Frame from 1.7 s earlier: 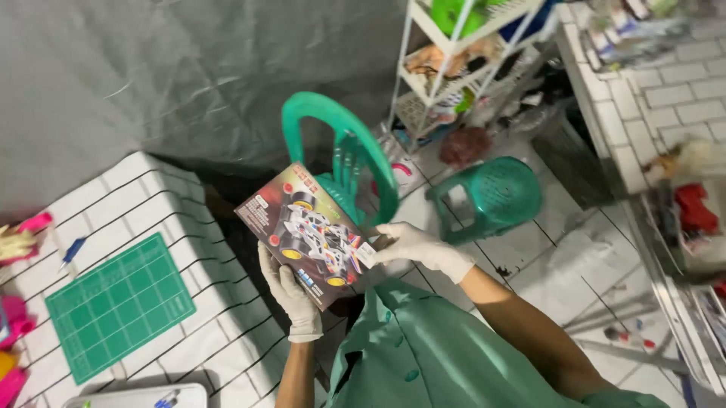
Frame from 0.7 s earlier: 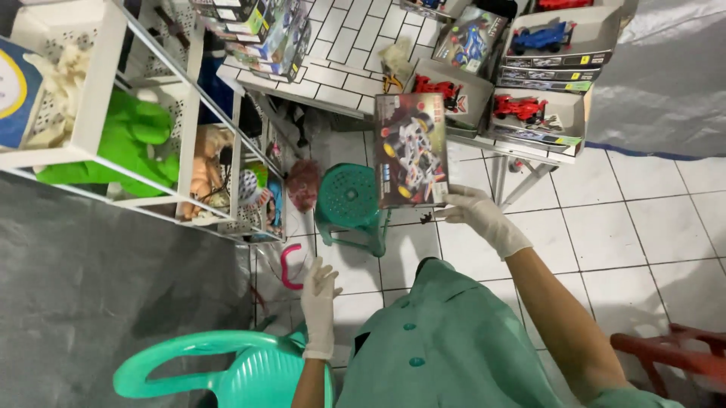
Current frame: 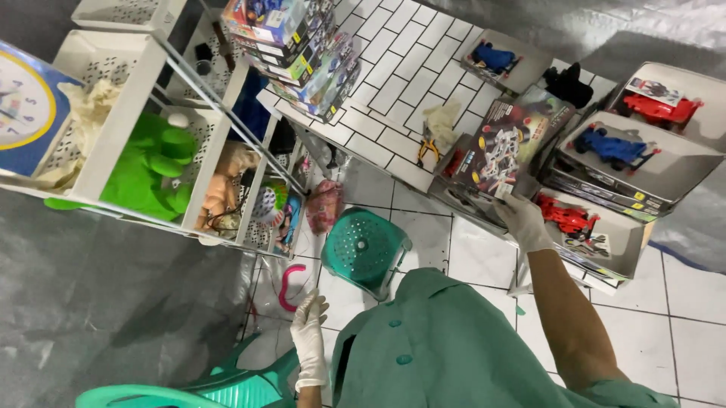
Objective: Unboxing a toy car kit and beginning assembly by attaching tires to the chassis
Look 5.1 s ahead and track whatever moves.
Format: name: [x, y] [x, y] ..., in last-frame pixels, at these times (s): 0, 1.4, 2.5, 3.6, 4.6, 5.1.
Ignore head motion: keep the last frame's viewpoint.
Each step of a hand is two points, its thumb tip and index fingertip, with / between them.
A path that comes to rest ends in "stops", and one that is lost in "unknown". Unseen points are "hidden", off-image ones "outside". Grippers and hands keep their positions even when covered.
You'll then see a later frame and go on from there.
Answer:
box lid with blue car picture: [270, 16] [272, 1] [346, 111] outside outside outside
left hand: [316, 303]/[316, 293] [326, 405]/[320, 398] [335, 405]/[332, 396] outside outside outside
right hand: [523, 211]/[495, 204] [273, 12]/[290, 18] [372, 150]/[374, 139] outside/[282, 387] outside outside

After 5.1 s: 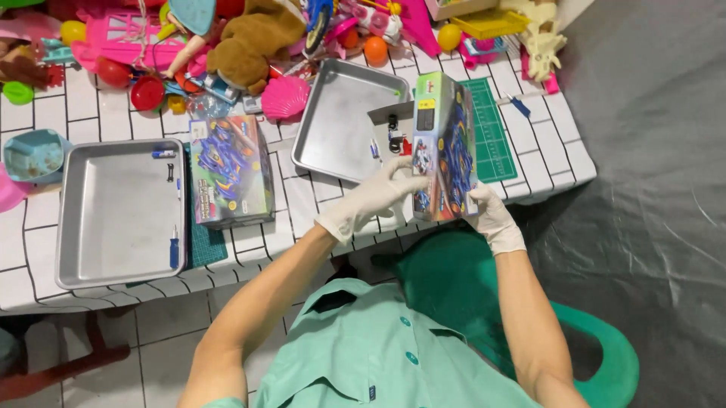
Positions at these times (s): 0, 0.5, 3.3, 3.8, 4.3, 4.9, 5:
box lid with blue car picture: [445, 147] [424, 103] [466, 88] [473, 89] [490, 95] [492, 113] [491, 116]
grey cardboard box base: [391, 130] [372, 62] [423, 77] [441, 74] [488, 101] [505, 126] [508, 130]
left hand: [434, 180]/[417, 162] [406, 153]/[387, 123] unknown
right hand: [463, 189]/[455, 174] [449, 157]/[439, 132] [496, 114]/[486, 100] [505, 117]/[498, 98] [506, 107]/[498, 94] [501, 122]/[493, 114] [498, 123]/[492, 117]

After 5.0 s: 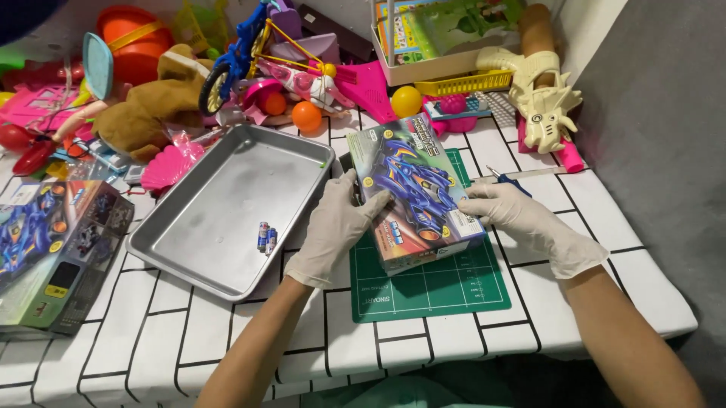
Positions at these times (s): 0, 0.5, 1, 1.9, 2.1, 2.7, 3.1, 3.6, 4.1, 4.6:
box lid with blue car picture: [414, 188] [398, 164] [388, 127] [507, 42] [490, 60] [490, 60] [490, 60] [490, 60] [490, 60] hidden
grey cardboard box base: [363, 198] [393, 251] [393, 251] [385, 202] [390, 202] [396, 186] [335, 169] [185, 164] [203, 159] [245, 151]
black toy car chassis: hidden hidden [373, 229] [373, 229] [373, 229] [394, 203] [347, 179] [209, 181] [288, 189] [288, 189]
colorful sticker sheet: hidden hidden hidden [406, 241] [406, 241] [398, 232] [354, 212] [202, 210] [203, 203] [212, 205]
red toy car body shell: hidden hidden hidden [421, 201] [421, 201] [421, 191] [374, 164] [222, 167] [254, 193] [254, 193]
bunch of small wheels and parts: hidden hidden hidden [355, 182] [355, 182] [359, 159] [308, 140] [145, 128] [222, 215] [222, 215]
left hand: [389, 193]/[353, 168] [372, 176]/[343, 143] [349, 166]/[330, 140] [363, 210]/[363, 211] [363, 211]/[363, 203] [362, 179]/[361, 180] [304, 163]/[318, 170] [159, 158]/[149, 138] [188, 144]/[180, 129] [240, 159]/[223, 111]
right hand: [448, 206]/[448, 198] [464, 175]/[448, 169] [478, 188]/[472, 132] [510, 84]/[511, 42] [480, 133]/[479, 124] [446, 186]/[457, 162] [451, 176]/[443, 168] [445, 188]/[440, 178] stops

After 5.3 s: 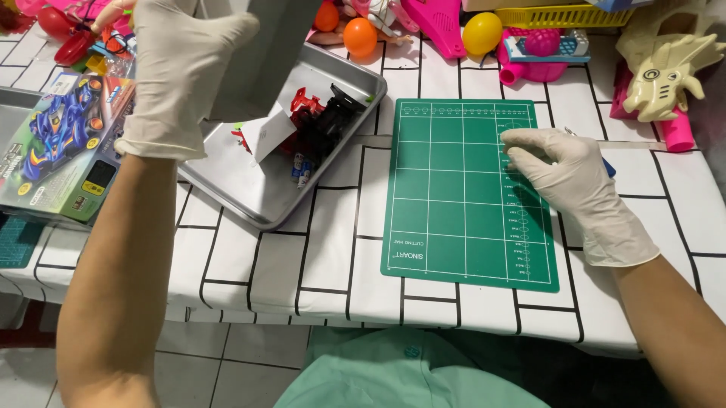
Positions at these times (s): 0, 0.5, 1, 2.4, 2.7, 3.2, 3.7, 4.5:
grey cardboard box base: [255, 51] [400, 78] [594, 17] hidden hidden hidden hidden hidden
black toy car chassis: [331, 121] [331, 121] [331, 121] [331, 121] [331, 121] [330, 121] [323, 114] [456, 151]
colorful sticker sheet: [268, 131] [268, 131] [268, 131] [203, 146] [215, 154] [215, 143] stops
left hand: [250, 21]/[226, 9] [346, 51]/[349, 33] [345, 80]/[341, 50] [155, 135]/[176, 100] [186, 136]/[193, 111] [316, 134]/[302, 125] [308, 123]/[305, 102] [454, 185]/[436, 165]
right hand: [513, 152]/[505, 136] [463, 186]/[479, 133] [597, 62]/[605, 51] [597, 107]/[594, 83] [598, 106]/[595, 84] [607, 104]/[607, 84] [608, 101]/[600, 87] [486, 179]/[479, 149]

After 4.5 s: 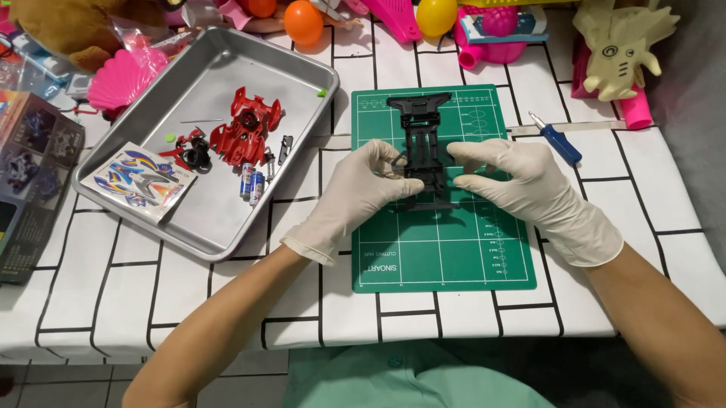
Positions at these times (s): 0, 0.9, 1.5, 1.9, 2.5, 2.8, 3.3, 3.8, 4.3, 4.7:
black toy car chassis: [423, 151] [424, 178] [419, 173] stops
thin metal axle: [201, 121] [201, 121] [201, 121] [201, 121] [201, 121] [201, 121] [208, 120] [296, 149] [420, 189] [433, 179]
left hand: [424, 187]/[402, 167] [395, 190]/[401, 174] [391, 185]/[397, 168] [307, 110]/[320, 115] [198, 132]/[197, 121] [191, 117]/[200, 114] [192, 121]/[197, 118] [304, 127]/[296, 131] [414, 190]/[415, 177] [221, 104]/[223, 102]
right hand: [457, 178]/[447, 147] [449, 184]/[443, 179] [443, 179]/[434, 171] [456, 177]/[449, 161] [462, 166]/[454, 154] [462, 167]/[454, 155] [462, 166]/[453, 155] [447, 170]/[445, 141] [432, 191]/[420, 182] [464, 161]/[455, 153]

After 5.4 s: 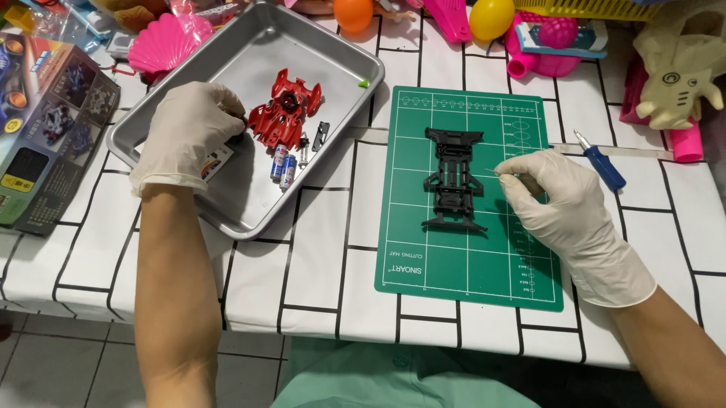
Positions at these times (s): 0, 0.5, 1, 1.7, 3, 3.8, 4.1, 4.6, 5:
thin metal axle: [495, 173] [488, 176] [477, 175] [462, 205] [460, 205] [461, 210] stops
small black tire: hidden [237, 117] [417, 154] [445, 201] [449, 202] [451, 207] stops
small black tire: hidden [236, 141] [267, 160] stops
left hand: [230, 130]/[244, 121] [231, 110]/[241, 107] [414, 170]/[426, 130] [444, 218]/[453, 188] [447, 218]/[455, 186] [450, 220]/[457, 191] stops
right hand: [504, 174]/[502, 172] [502, 174]/[497, 169] [487, 175]/[480, 171] [468, 207]/[460, 207] [470, 214]/[456, 209] [470, 218]/[452, 219] [470, 222]/[460, 209] [478, 207]/[464, 205] [472, 215]/[458, 208]

